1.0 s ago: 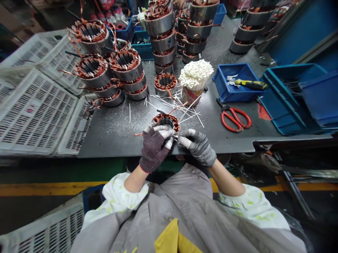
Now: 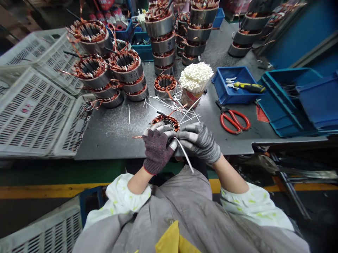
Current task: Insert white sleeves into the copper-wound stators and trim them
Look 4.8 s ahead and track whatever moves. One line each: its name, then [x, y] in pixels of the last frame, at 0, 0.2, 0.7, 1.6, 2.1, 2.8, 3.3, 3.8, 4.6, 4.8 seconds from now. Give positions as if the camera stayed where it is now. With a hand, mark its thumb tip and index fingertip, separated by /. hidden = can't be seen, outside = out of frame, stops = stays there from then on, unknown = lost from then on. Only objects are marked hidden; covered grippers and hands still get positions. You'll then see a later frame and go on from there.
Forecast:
copper-wound stator: [165, 128] [165, 128] [162, 131] [160, 134] [161, 132] [160, 129] stops
thin white sleeve: [184, 154] [188, 144] [175, 132] hidden hidden hidden hidden hidden hidden hidden
thin white sleeve: hidden hidden hidden hidden hidden [215, 108] [203, 118] [177, 148] stops
left hand: [175, 140]/[172, 134] [173, 139]/[170, 137] [158, 144]/[162, 134] [164, 147]/[169, 142] [165, 144]/[170, 140] [166, 140]/[168, 135] stops
right hand: [181, 139]/[176, 133] [174, 142]/[168, 137] [172, 135]/[164, 127] [205, 86]/[206, 88] [218, 76]/[217, 81] [203, 129]/[204, 126] [203, 136]/[198, 131] [194, 172]/[183, 171] [194, 164]/[184, 167] [194, 163]/[184, 166]

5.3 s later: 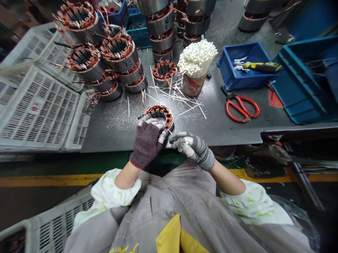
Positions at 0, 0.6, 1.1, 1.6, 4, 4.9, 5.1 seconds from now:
thin white sleeve: [171, 134] [175, 136] [198, 133] [197, 137] hidden [169, 131] [168, 133]
left hand: [165, 133]/[165, 127] [168, 135]/[174, 129] [167, 136]/[173, 128] [164, 133]/[166, 125] [164, 125]/[160, 98] [166, 132]/[169, 124] [167, 133]/[169, 124]
right hand: [183, 147]/[175, 150] [190, 147]/[180, 148] [170, 133]/[171, 137] [169, 131]/[176, 137] [167, 141]/[166, 142] [170, 132]/[172, 132] [170, 133]/[171, 132]

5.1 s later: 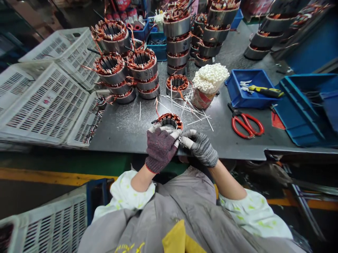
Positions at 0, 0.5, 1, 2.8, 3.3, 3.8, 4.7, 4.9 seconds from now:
copper-wound stator: [170, 126] [169, 127] [169, 128] [170, 128] [182, 135] [182, 134] [178, 129] [178, 128]
red-handled scissors: [243, 122] [243, 122] [243, 122] [243, 122] [243, 122] [231, 130] [209, 143] [204, 135]
thin white sleeve: [180, 139] [180, 139] [181, 140] [179, 141] [213, 126] [199, 109] [196, 103] [195, 102]
left hand: [178, 140]/[181, 131] [177, 140]/[179, 132] [178, 142]/[180, 134] [171, 142]/[174, 137] [183, 145]/[182, 144] [182, 143]/[181, 141] [176, 137]/[176, 136] [176, 138]/[176, 137]
right hand: [181, 139]/[181, 139] [181, 141]/[183, 141] [182, 140]/[184, 140] [187, 137]/[180, 141] [223, 117]/[227, 120] unknown

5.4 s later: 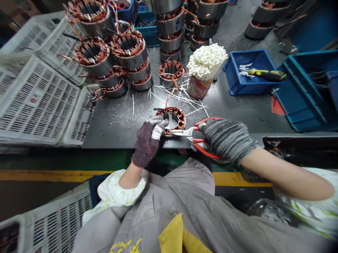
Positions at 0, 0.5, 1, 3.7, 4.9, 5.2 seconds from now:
copper-wound stator: [171, 122] [167, 121] [107, 105] [113, 102] stops
copper-wound stator: [172, 74] [172, 74] [172, 74] [174, 110] [170, 118] [170, 116]
red-handled scissors: [200, 136] [223, 115] [231, 108] stops
left hand: [160, 125]/[165, 121] [181, 138]/[176, 124] [126, 110]/[120, 109] [163, 131]/[176, 128] [170, 132]/[177, 125] [172, 129]/[177, 123]
right hand: [197, 142]/[202, 131] [221, 115]/[228, 113] [191, 119]/[189, 108] [170, 130]/[171, 120] [250, 32]/[243, 39] [248, 51]/[250, 45]

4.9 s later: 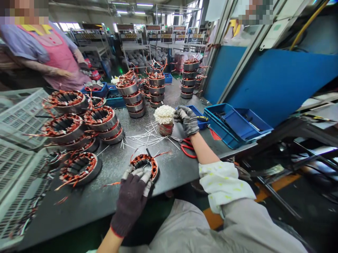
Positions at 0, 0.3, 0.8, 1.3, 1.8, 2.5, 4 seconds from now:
thin white sleeve: hidden [177, 120] [166, 161] [160, 181] [155, 179] [157, 174] [158, 178]
left hand: [146, 182]/[151, 174] [148, 179]/[151, 171] [150, 176]/[152, 166] [152, 179]/[152, 170] [151, 172]/[140, 159] [154, 179]/[157, 169] [153, 180]/[152, 176]
right hand: [178, 108]/[177, 109] [180, 117]/[181, 113] [179, 165]/[175, 162] [174, 197]/[167, 203] [160, 183]/[154, 182] [156, 176]/[157, 175] [162, 177]/[161, 183]

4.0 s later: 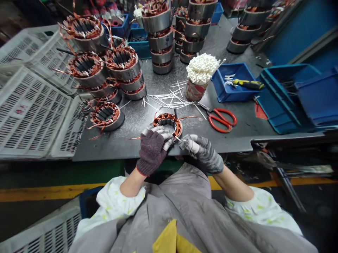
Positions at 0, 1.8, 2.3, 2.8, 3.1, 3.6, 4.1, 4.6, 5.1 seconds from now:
thin white sleeve: hidden hidden [194, 140] [179, 139] [178, 139] [176, 138] [183, 133] [181, 139] hidden
right hand: [183, 139]/[180, 145] [205, 104]/[202, 100] [204, 166]/[194, 167] [187, 153]/[178, 153] [181, 139]/[183, 140] [177, 140]/[173, 138] [187, 132]/[188, 133] [172, 134]/[169, 130] [170, 136]/[167, 132]

